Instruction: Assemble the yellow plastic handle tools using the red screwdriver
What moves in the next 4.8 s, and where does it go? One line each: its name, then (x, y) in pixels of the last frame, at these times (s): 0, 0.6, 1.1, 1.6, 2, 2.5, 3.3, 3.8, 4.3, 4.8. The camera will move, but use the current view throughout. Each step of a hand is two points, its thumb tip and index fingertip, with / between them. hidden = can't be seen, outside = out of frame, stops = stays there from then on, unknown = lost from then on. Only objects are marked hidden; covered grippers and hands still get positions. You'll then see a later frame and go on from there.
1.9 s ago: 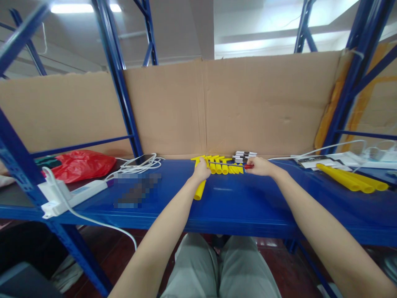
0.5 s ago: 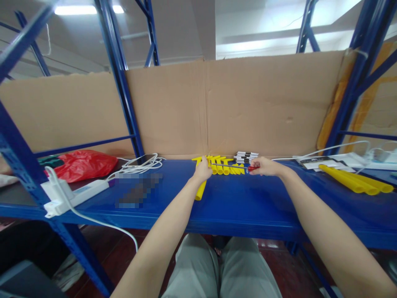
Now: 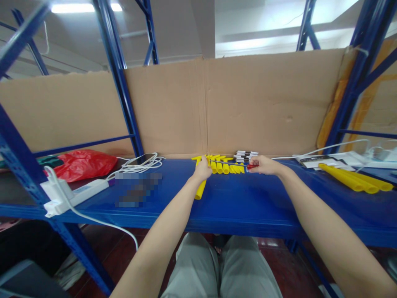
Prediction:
red-handled screwdriver: (247, 166) (247, 167) (247, 167) (247, 167) (247, 168) (248, 167) (242, 177) stops
yellow plastic scraper handle: (202, 181) (201, 182) (202, 181) (202, 182) (202, 182) (202, 182) (211, 176) stops
left hand: (209, 169)/(209, 162) (209, 169)/(209, 162) (208, 169)/(209, 162) (208, 170)/(208, 161) (209, 170)/(208, 161) (210, 170)/(209, 161) (219, 169)/(222, 163) (223, 169)/(227, 166) (221, 168)/(225, 163) (221, 168)/(223, 161)
right hand: (246, 172)/(252, 168) (247, 171)/(252, 168) (248, 172)/(251, 167) (250, 171)/(250, 168) (250, 171)/(251, 170) (251, 171)/(253, 171) (239, 179)/(238, 176) (227, 165)/(229, 167) (230, 167)/(231, 168) (256, 166)/(256, 168)

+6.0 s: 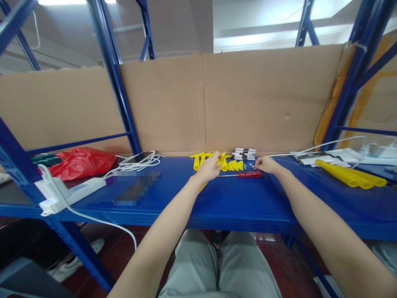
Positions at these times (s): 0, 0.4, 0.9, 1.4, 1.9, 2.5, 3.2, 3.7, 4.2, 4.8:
yellow plastic scraper handle: (210, 173) (211, 173) (217, 173) (242, 169) (241, 168) (209, 168) (214, 170) stops
flat metal scraper blade: hidden hidden hidden hidden hidden hidden hidden (240, 163) (262, 162) (261, 164)
left hand: (220, 165)/(221, 159) (220, 165)/(221, 159) (227, 162)/(228, 158) (247, 160)/(250, 158) (247, 159)/(249, 158) (219, 159)/(225, 152) (225, 167)/(234, 161) (226, 167)/(234, 166) stops
right hand: (255, 167)/(254, 168) (255, 168)/(254, 172) (252, 165)/(251, 167) (260, 164)/(256, 166) (259, 165)/(258, 167) (256, 167)/(249, 169) (251, 166)/(244, 167) (236, 164)/(236, 167) (260, 159)/(263, 162) (259, 161)/(265, 164)

